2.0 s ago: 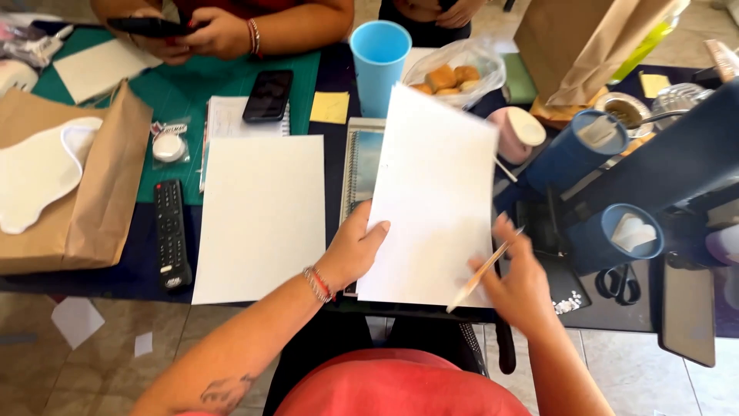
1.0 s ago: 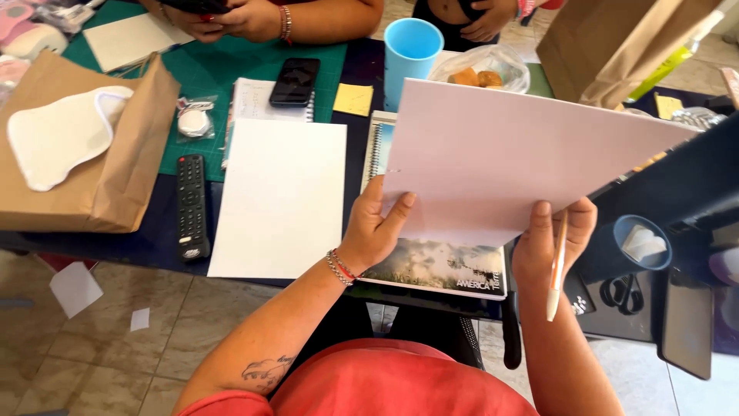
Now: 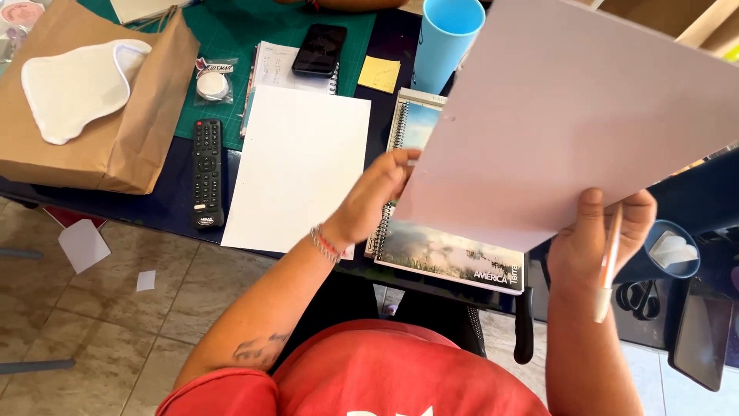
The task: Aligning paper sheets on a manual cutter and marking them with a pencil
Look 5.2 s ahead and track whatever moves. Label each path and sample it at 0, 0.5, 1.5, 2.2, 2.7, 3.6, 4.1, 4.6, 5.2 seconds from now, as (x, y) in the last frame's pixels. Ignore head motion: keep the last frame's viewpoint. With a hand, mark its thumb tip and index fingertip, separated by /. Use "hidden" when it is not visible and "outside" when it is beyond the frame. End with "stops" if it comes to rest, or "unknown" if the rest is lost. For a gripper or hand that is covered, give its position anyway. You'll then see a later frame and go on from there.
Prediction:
orange pen with white cap: (610, 261) (618, 256) (605, 241) (567, 231) (535, 200) (468, 142) (463, 142) (459, 144) (467, 176)
stack of sheets with hole-punched white top sheet: (560, 127) (547, 136) (517, 168) (480, 191) (460, 197) (443, 190) stops
left hand: (402, 169)/(426, 157) (405, 228)/(409, 189) (428, 294)/(418, 214) (408, 247)/(427, 234) (412, 246)/(423, 237) (414, 242)/(413, 235) (417, 243)/(413, 234) (417, 242)/(414, 234) (411, 248)/(418, 238)
right hand: (590, 194)/(623, 188) (588, 192)/(616, 185) (562, 191)/(576, 182) (523, 201)/(526, 192) (540, 188)/(557, 171) (418, 160)/(424, 158) (414, 161)/(421, 160) (415, 162)/(421, 160) (409, 202)/(416, 199)

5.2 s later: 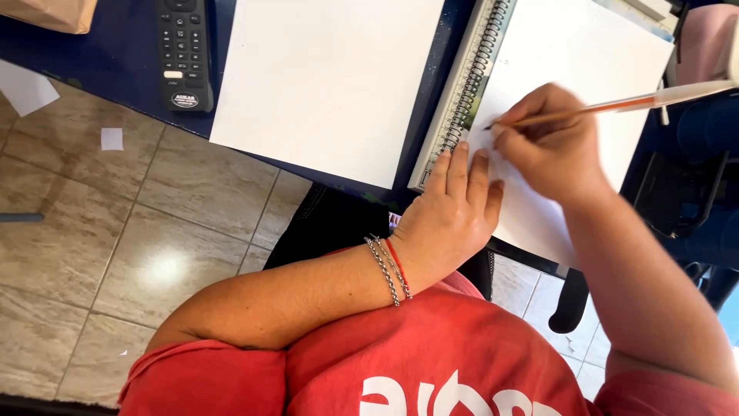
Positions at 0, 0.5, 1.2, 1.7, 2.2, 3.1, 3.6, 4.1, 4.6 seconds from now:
orange pen with white cap: (610, 106) (593, 115) (593, 118) (674, 243) (661, 265) (657, 312) (685, 346) (683, 321) (622, 250)
stack of sheets with hole-punched white top sheet: (560, 121) (556, 117) (559, 116) (578, 127) (597, 165) (703, 165) (724, 176) (656, 159) (580, 155)
white paper sheet: hidden hidden hidden hidden hidden (580, 102) (580, 135) outside (333, 28)
left hand: (487, 195)/(497, 180) (489, 189)/(492, 178) (481, 192)/(490, 172) (481, 195)/(503, 184) (500, 255)/(541, 212) (535, 150)/(536, 131) (520, 120)/(523, 103) outside (458, 212)/(447, 185)
right hand: (494, 125)/(509, 123) (495, 129)/(505, 127) (493, 128)/(505, 128) (687, 190)/(680, 181) (623, 238)/(647, 208) (675, 261)/(687, 259) (706, 290)/(734, 297) (689, 258)/(701, 251) (621, 236)/(666, 224)

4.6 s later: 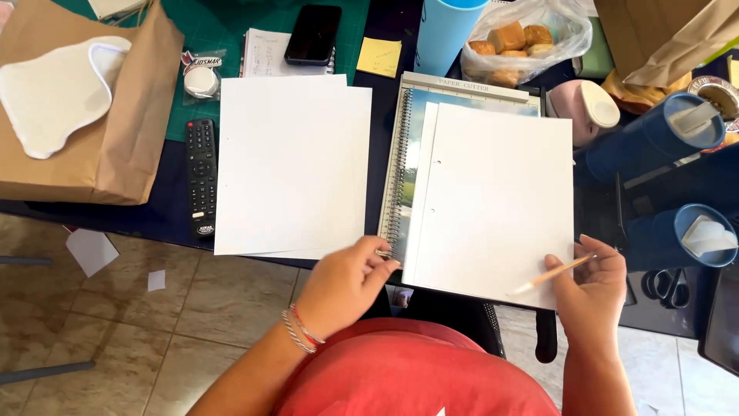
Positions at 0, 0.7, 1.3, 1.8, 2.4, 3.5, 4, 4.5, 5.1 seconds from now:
orange pen with white cap: (557, 272) (555, 268) (586, 253) (570, 250) (587, 254) (591, 258) (592, 259) (604, 265) (567, 247)
stack of sheets with hole-punched white top sheet: (494, 206) (488, 208) (557, 138) (562, 174) (578, 162) (575, 140) (576, 141) (577, 142) (512, 186)
left hand: (394, 266)/(388, 249) (420, 250)/(404, 223) (454, 215)/(456, 193) (454, 191)/(451, 180) (458, 198)/(459, 181) (443, 211)/(441, 179) (434, 206)/(437, 162) (440, 218)/(444, 204) (438, 263)/(446, 247)
right hand: (548, 260)/(581, 242) (550, 261)/(576, 242) (597, 228)/(636, 214) (590, 211)/(624, 210) (609, 209)/(643, 206) (600, 206)/(638, 205) (602, 207)/(637, 204) (613, 209)/(660, 214) (553, 212)/(568, 204)

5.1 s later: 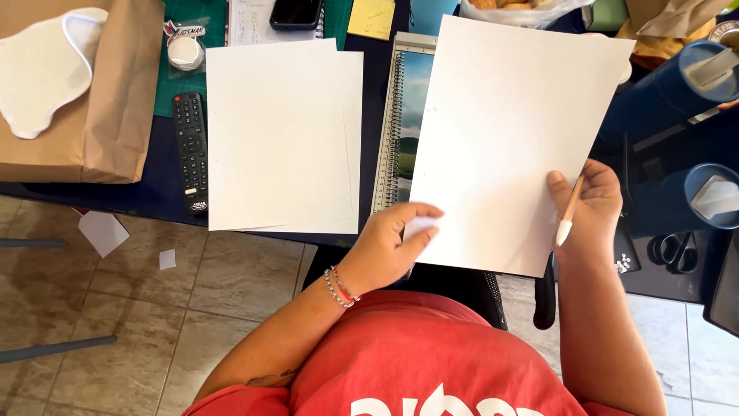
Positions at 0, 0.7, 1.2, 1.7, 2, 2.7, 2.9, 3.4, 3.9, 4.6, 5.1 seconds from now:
orange pen with white cap: (569, 210) (611, 173) (478, 151) (481, 149) (481, 152) (480, 155) (481, 154) (318, 183) (265, 166) (496, 84) (495, 85)
stack of sheets with hole-punched white top sheet: (510, 148) (474, 166) (467, 168) (458, 161) (458, 162) (457, 163) (458, 163) (335, 208) (393, 190) (496, 158) (490, 156)
left hand: (433, 230)/(441, 214) (430, 241)/(440, 223) (428, 238)/(433, 218) (427, 236)/(433, 218) (426, 236)/(432, 218) (425, 235)/(432, 217) (425, 236)/(431, 217) (328, 295)/(326, 278) unknown
right hand: (555, 175)/(571, 165) (583, 149)/(582, 124) (421, 186)/(422, 173) (425, 184)/(427, 175) (425, 185)/(428, 177) (424, 186)/(427, 178) (425, 183)/(428, 176) (295, 235)/(294, 234) (253, 216)/(246, 213) (444, 122)/(446, 110) (445, 123)/(448, 117)

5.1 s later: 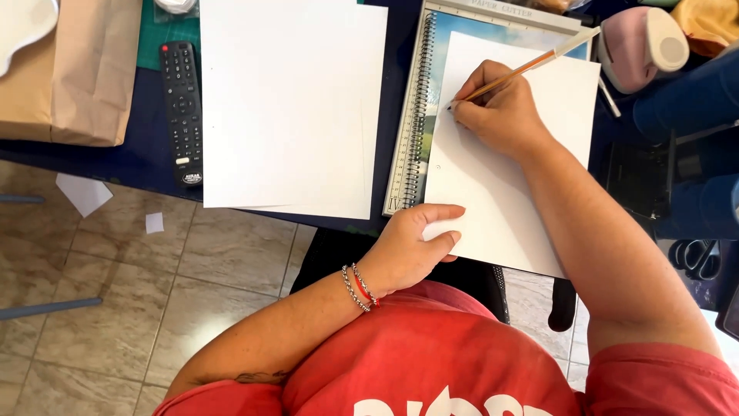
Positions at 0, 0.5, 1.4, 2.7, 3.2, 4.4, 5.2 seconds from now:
orange pen with white cap: (524, 68) (521, 70) (618, 138) (599, 272) (691, 348) (548, 247) (590, 243)
stack of sheets with hole-punched white top sheet: (510, 153) (511, 151) (506, 159) (602, 154) (733, 140) (516, 159) (535, 180)
white paper sheet: hidden hidden hidden (460, 139) (489, 138) (274, 105) (274, 105)
left hand: (457, 233)/(465, 211) (456, 233)/(464, 210) (454, 235)/(461, 211) (455, 192)/(439, 158) (433, 165)/(428, 149) (446, 234)/(435, 181) (462, 252)/(458, 200)
right hand: (461, 108)/(465, 101) (461, 110)/(464, 104) (572, 93)/(556, 87) (624, 239)/(644, 234) (717, 290)/outside (550, 241)/(587, 212) (595, 228)/(620, 215)

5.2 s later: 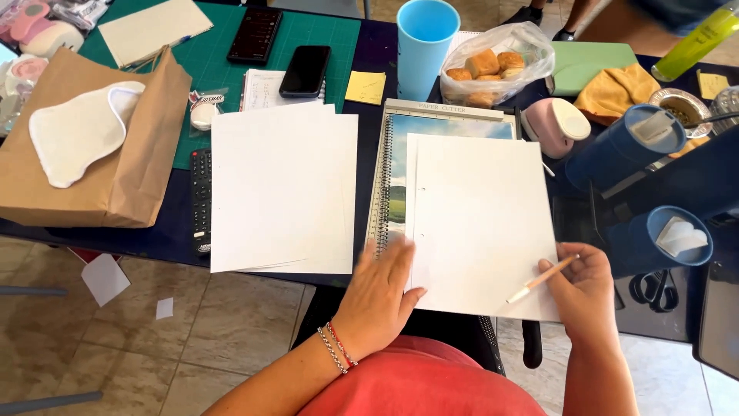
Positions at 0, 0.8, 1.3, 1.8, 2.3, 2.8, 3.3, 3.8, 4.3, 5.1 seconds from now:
orange pen with white cap: (543, 278) (582, 268) (625, 254) (593, 269) (575, 300) (575, 232) (568, 234) (562, 232) (569, 238) (571, 236)
stack of sheets with hole-punched white top sheet: (479, 225) (549, 125) (496, 297) (475, 280) (550, 222) (534, 142) (531, 146) (522, 145) (528, 141) (531, 136)
left hand: (423, 287)/(415, 244) (437, 177)/(428, 179) (428, 268)/(431, 257) (417, 258)/(418, 238) (429, 218)/(428, 207) (432, 180)/(428, 153) (438, 183)/(432, 164) (438, 181)/(428, 163) (431, 186)/(423, 171) (419, 203)/(413, 200)
right hand: (543, 264)/(561, 251) (590, 238)/(640, 229) (584, 276)/(587, 265) (539, 284)/(563, 281) (594, 264)/(615, 246) (573, 186)/(601, 176) (571, 186)/(599, 181) (564, 185)/(586, 180) (559, 184)/(590, 178) (559, 187)/(593, 173)

